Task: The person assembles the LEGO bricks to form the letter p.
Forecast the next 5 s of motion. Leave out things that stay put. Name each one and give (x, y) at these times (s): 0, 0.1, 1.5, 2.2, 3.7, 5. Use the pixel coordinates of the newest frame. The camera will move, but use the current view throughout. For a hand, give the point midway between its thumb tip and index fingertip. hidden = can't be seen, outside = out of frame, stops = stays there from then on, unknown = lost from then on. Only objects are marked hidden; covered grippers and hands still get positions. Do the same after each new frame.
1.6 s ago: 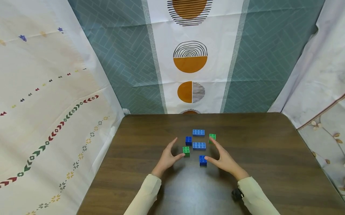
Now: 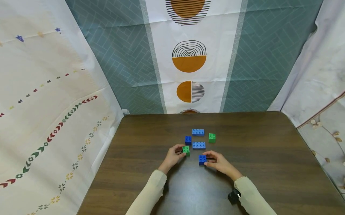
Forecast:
dark blue square brick: (203, 160) (203, 160) (198, 155) (197, 155) (197, 157) (196, 159)
green square brick: (186, 151) (186, 151) (185, 150) (187, 149) (196, 151) (197, 151)
right hand: (202, 159) (202, 159) (197, 154) stops

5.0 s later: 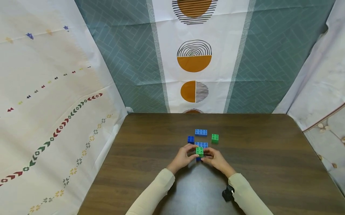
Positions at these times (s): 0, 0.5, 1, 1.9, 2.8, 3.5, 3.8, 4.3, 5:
right hand: (200, 155) (200, 155) (204, 151) (203, 146) (204, 146) (207, 143) (206, 146) (205, 148) (202, 149)

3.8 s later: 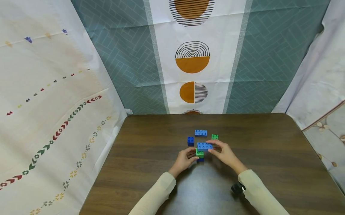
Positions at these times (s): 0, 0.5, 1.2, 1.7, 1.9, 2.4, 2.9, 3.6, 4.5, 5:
right hand: (206, 146) (205, 149) (201, 149) stops

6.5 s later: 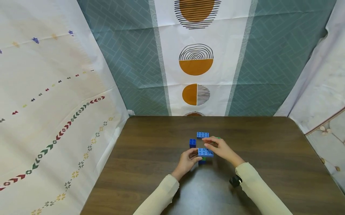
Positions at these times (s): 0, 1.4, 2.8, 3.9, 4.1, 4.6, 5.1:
dark blue square brick: (192, 143) (193, 143) (194, 138) (204, 137) (205, 139) (204, 146) (203, 148)
right hand: (202, 142) (192, 141) (194, 137) (205, 134) (205, 137) (205, 144) (203, 147)

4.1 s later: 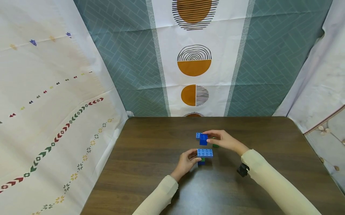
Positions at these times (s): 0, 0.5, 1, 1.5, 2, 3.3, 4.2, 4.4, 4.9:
dark blue square brick: (204, 139) (203, 147) (202, 148) stops
right hand: (204, 137) (204, 144) (202, 147) (202, 149) (200, 149) (200, 149) (200, 149) (200, 149) (207, 141)

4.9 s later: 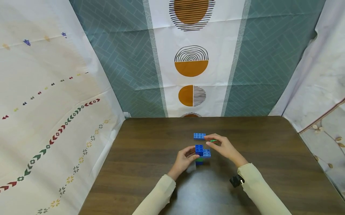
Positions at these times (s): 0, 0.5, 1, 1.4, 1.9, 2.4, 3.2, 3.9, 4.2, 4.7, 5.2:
green square brick: (213, 141) (213, 141) (213, 141) (214, 142) (214, 142) (214, 142) (214, 145) (212, 149) stops
right hand: (205, 141) (212, 135) (213, 139) (212, 141) (212, 142) (213, 142) (213, 144) (211, 149) stops

